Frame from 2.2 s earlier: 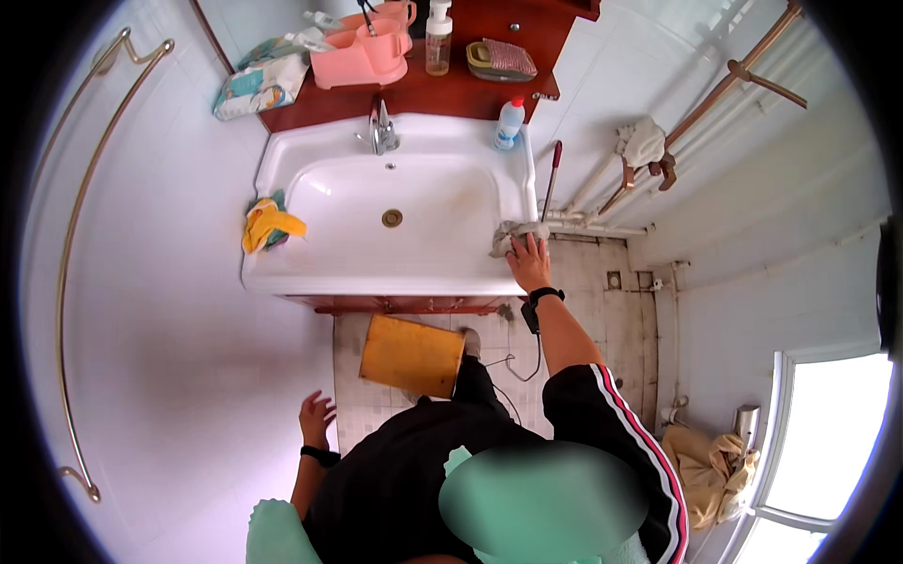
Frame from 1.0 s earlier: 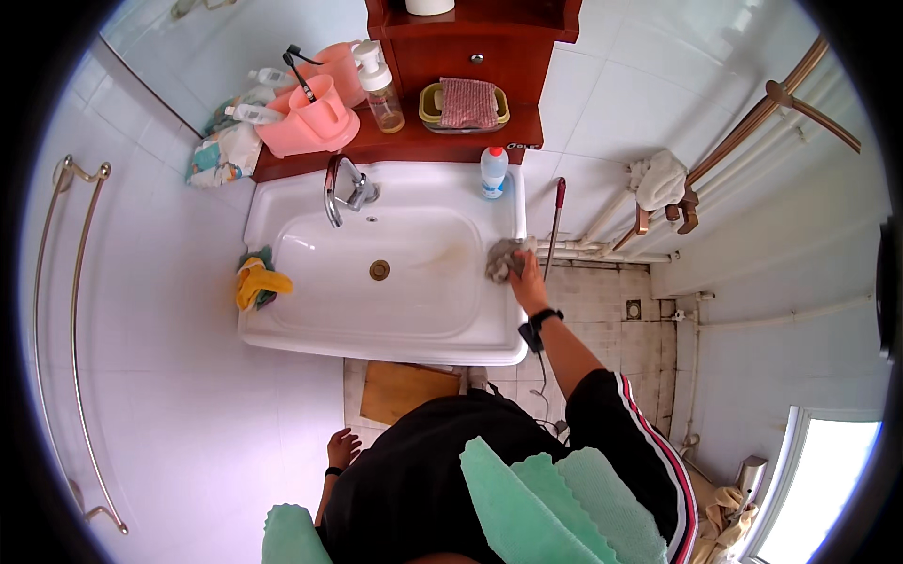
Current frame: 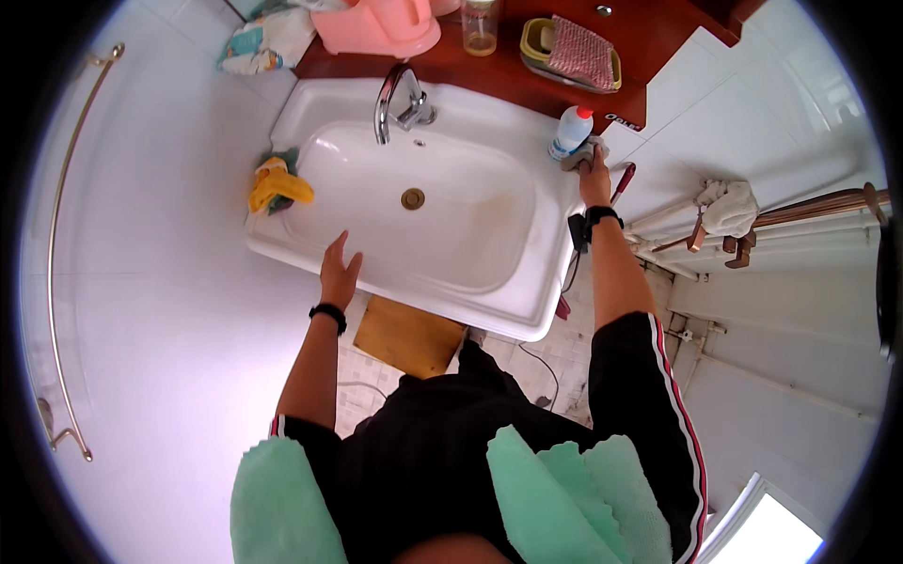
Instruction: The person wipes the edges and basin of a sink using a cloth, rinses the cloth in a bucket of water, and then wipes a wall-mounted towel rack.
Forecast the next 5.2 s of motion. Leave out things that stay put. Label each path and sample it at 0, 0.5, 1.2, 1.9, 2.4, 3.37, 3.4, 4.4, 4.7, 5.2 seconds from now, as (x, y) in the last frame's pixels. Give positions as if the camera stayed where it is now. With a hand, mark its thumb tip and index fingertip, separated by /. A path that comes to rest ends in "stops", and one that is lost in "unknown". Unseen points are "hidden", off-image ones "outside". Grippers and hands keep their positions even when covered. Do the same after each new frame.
grey cleaning cloth: (584, 154) (525, 279) (531, 287) (439, 289) (453, 289) (497, 263) (499, 262) (485, 216) (461, 217) (451, 222)
left hand: (359, 254)/(347, 232) (392, 279)/(375, 253) unknown
right hand: (580, 162)/(592, 145) (511, 307)/(509, 280) (522, 323)/(523, 297) (444, 319)/(425, 298) (469, 325)/(449, 316) (499, 282)/(501, 279) (506, 280)/(508, 275) (501, 236)/(484, 225) (461, 250)/(445, 232) (446, 239)/(440, 225)

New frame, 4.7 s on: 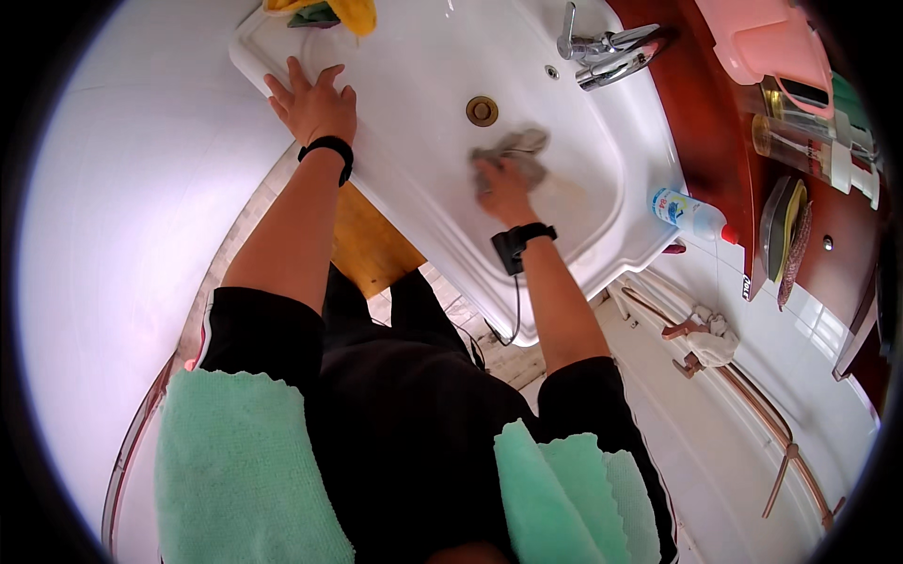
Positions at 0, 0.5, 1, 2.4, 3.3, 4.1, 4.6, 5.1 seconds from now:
grey cleaning cloth: (509, 161) (493, 154) (475, 83) (428, 109) (527, 201) (385, 152) (522, 257) (261, 375)
left hand: (343, 87)/(338, 67) (341, 90)/(338, 71) (342, 90)/(339, 71) (348, 78)/(330, 58) (314, 118)/(305, 85) (296, 396)/(294, 389) (271, 407)/(268, 397) (343, 444)/(345, 440)
right hand: (485, 192)/(481, 162) (475, 167)/(477, 147) (478, 114)/(479, 92) (448, 114)/(425, 92) (521, 222)/(517, 199) (418, 179)/(386, 165) (517, 261)/(513, 247) (261, 378)/(255, 356)

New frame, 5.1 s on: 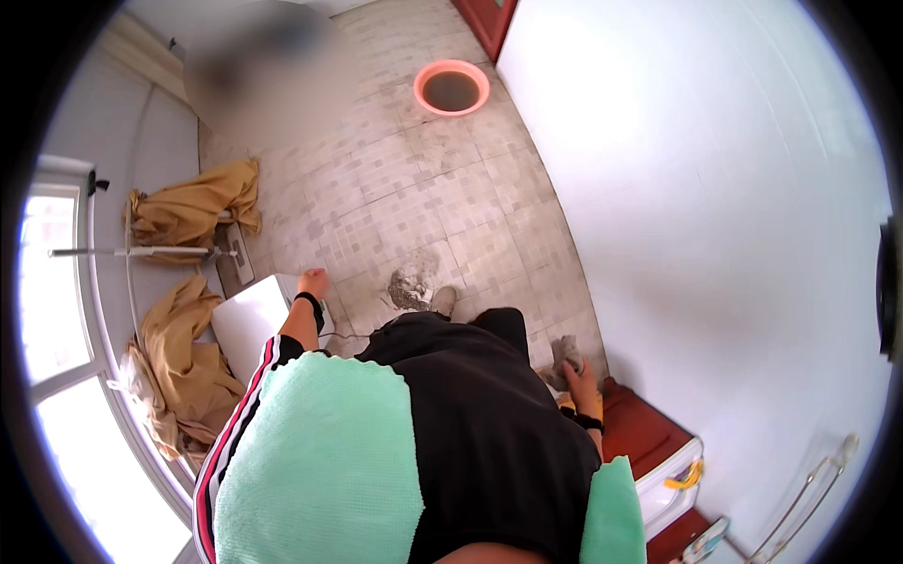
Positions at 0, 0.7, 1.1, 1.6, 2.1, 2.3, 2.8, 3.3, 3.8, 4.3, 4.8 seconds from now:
grey cleaning cloth: (564, 360) (557, 181) (510, 82) (444, 78) (444, 78) (439, 81) (441, 84) (447, 86) (447, 87) (448, 72) (448, 58)
left hand: (325, 270)/(325, 269) (341, 172)/(342, 172) (363, 119)/(367, 122) (404, 87)/(405, 90) (429, 98)/(428, 105) (434, 98)/(434, 107) (433, 99)/(444, 109) (449, 105)/(453, 105) (438, 103)/(449, 112) (449, 96)/(455, 98) (452, 82)/(459, 89)
right hand: (566, 362)/(574, 355) (559, 185)/(562, 179) (505, 96)/(510, 79) (475, 86)/(478, 80) (460, 113)/(460, 103) (450, 122)/(451, 115) (445, 104)/(443, 109) (458, 103)/(461, 110) (455, 111)/(459, 108) (451, 90)/(456, 94) (456, 79)/(459, 83)

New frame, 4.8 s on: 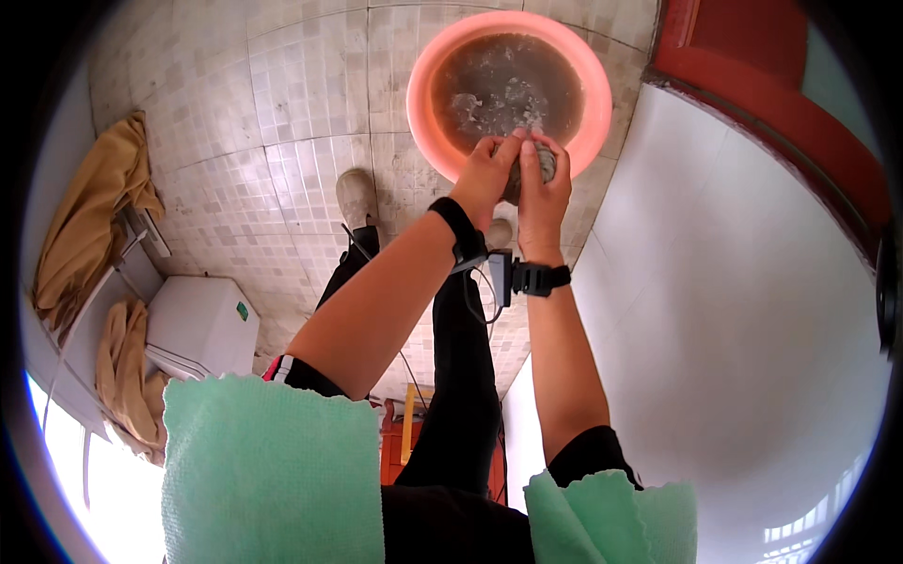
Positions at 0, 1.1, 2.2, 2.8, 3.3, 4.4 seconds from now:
grey cleaning cloth: (532, 165) (557, 480) outside outside outside outside
left hand: (516, 130)/(523, 145) (634, 319)/(602, 289) outside outside outside/(536, 555) (422, 531)/(429, 531)
right hand: (529, 144)/(534, 138) (627, 262)/(590, 237) outside outside outside (414, 554)/(418, 547)

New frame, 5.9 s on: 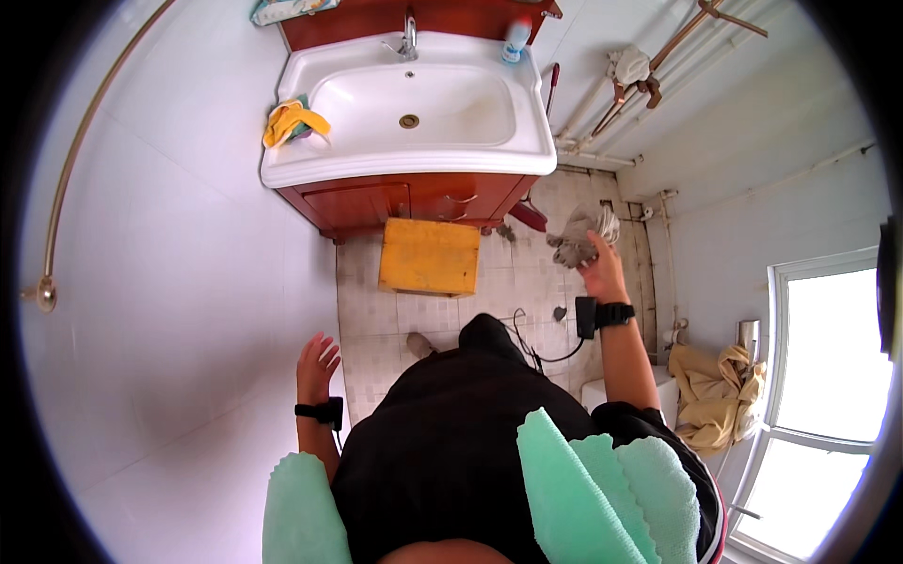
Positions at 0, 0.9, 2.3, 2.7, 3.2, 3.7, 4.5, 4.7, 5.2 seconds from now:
grey cleaning cloth: (583, 237) (518, 143) (534, 117) (529, 70) (532, 130) (502, 107) (439, 77) (496, 111) (413, 171)
left hand: (317, 342)/(321, 333) (365, 202)/(353, 196) (409, 200)/(380, 172) unknown
right hand: (591, 234)/(587, 229) (510, 155)/(511, 136) (535, 118)/(534, 121) (522, 65)/(526, 70) (534, 148)/(539, 126) (503, 121)/(496, 102) (446, 83)/(433, 75) (506, 118)/(494, 111) (427, 183)/(408, 181)

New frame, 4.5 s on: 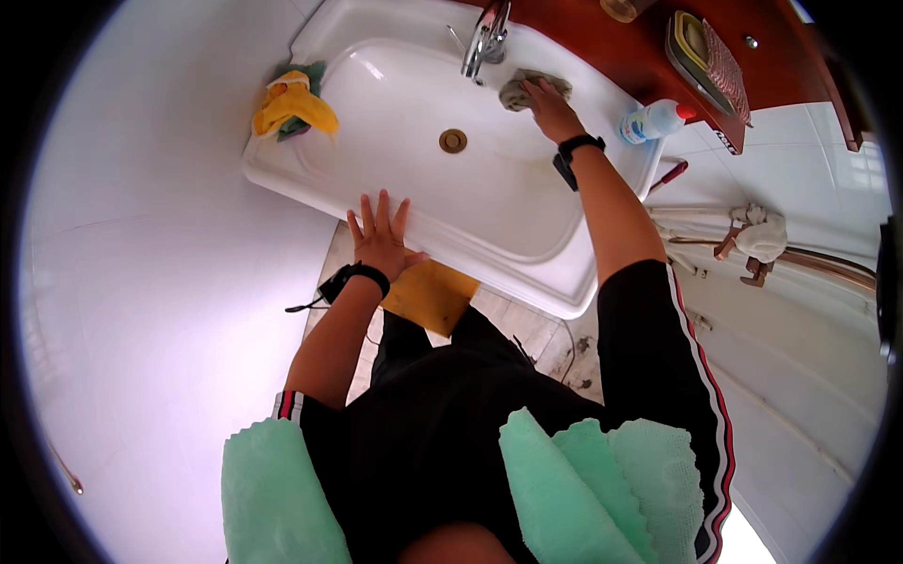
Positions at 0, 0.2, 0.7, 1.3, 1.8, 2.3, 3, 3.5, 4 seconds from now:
grey cleaning cloth: (532, 90) (575, 180) (418, 228) (501, 265) (582, 308) (485, 252) (468, 234) (469, 233) (468, 240)
right hand: (536, 104)/(526, 83) (581, 197)/(572, 179) (427, 250)/(406, 240) (506, 292)/(493, 281) (589, 323)/(582, 311) (497, 259)/(478, 250) (477, 234)/(461, 225) (478, 226)/(466, 221) (478, 241)/(461, 227)

